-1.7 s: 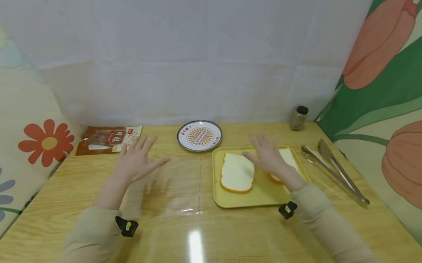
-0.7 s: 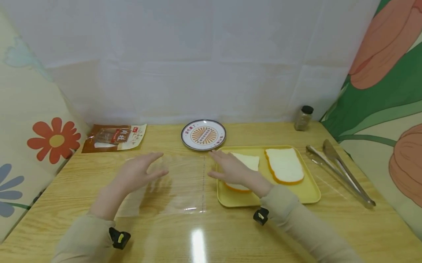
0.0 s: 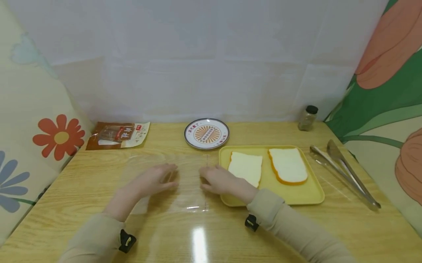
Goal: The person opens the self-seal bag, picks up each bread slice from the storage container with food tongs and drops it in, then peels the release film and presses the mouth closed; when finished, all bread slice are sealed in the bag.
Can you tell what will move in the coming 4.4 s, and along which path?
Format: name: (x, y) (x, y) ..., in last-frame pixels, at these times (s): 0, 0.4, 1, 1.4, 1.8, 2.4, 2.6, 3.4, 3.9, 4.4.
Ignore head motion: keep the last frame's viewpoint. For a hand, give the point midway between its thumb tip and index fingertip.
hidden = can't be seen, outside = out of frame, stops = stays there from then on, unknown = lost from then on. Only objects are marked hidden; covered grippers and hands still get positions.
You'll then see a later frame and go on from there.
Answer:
left hand: (165, 175) (166, 178) (164, 179) (163, 185) (163, 182) (161, 179) (161, 178) (162, 179) (161, 175) (163, 176)
right hand: (189, 182) (188, 183) (191, 186) (192, 186) (192, 186) (189, 186) (184, 180) (178, 177) stops

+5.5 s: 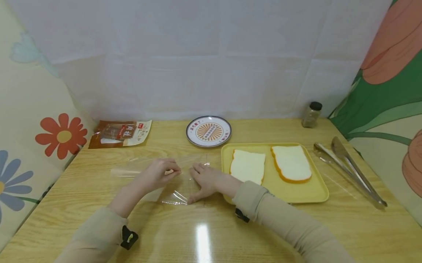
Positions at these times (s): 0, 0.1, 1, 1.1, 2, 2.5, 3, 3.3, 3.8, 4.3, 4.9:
left hand: (167, 172) (167, 172) (165, 183) (166, 183) (166, 179) (164, 180) (161, 176) (162, 175) (162, 175) (163, 174) (160, 167)

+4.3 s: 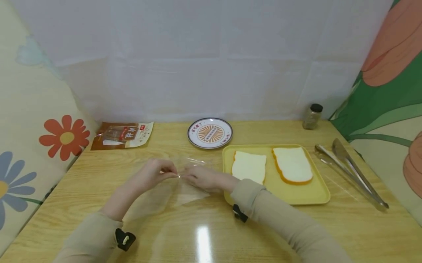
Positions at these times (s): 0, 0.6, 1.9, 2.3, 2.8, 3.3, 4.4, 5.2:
left hand: (164, 175) (162, 169) (163, 168) (163, 170) (162, 168) (162, 171) (157, 171) (158, 168)
right hand: (168, 176) (169, 178) (168, 185) (167, 182) (168, 185) (169, 184) (272, 157) (338, 171)

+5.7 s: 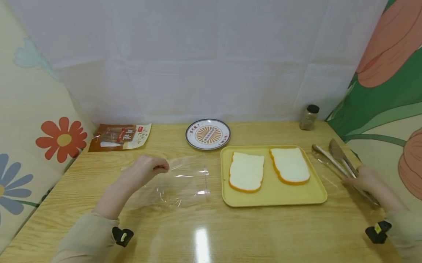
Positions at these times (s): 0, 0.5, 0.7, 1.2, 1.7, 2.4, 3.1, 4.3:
metal food tongs: (347, 172) (346, 172) (347, 170) (349, 178) (346, 208) (333, 218) (321, 208) (306, 187)

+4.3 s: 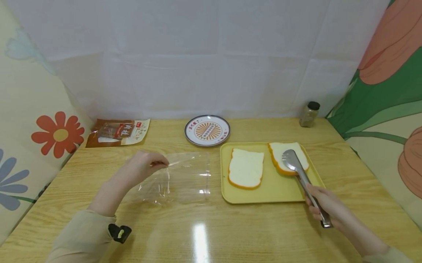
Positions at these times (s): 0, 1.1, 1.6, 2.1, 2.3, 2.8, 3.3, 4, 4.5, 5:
metal food tongs: (306, 184) (306, 184) (306, 182) (299, 178) (290, 178) (270, 179) (258, 182) (249, 182) (241, 180) (234, 180)
white bread slice with orange crust: (288, 158) (287, 154) (278, 152) (263, 154) (251, 158) (230, 167) (217, 174) (209, 179) (201, 179) (196, 179)
right hand: (289, 188) (290, 189) (293, 190) (285, 184) (278, 184) (260, 184) (247, 185) (241, 186) (234, 183) (228, 184)

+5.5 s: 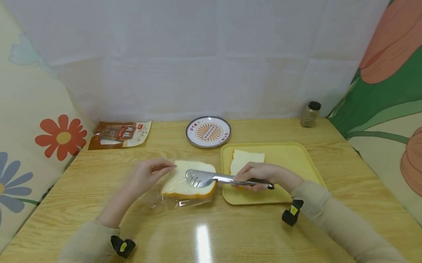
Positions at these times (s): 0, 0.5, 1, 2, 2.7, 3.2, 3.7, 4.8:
metal food tongs: (228, 180) (221, 178) (211, 177) (205, 174) (197, 174) (200, 174) (208, 174) (222, 168)
white bread slice with orange crust: (190, 180) (183, 178) (174, 177) (170, 176) (161, 174) (165, 176) stops
left hand: (161, 168) (163, 167) (162, 167) (159, 163) (159, 160) (151, 154) stops
right hand: (223, 183) (215, 181) (206, 180) (200, 178) (189, 177) (193, 178) (203, 177) (216, 171)

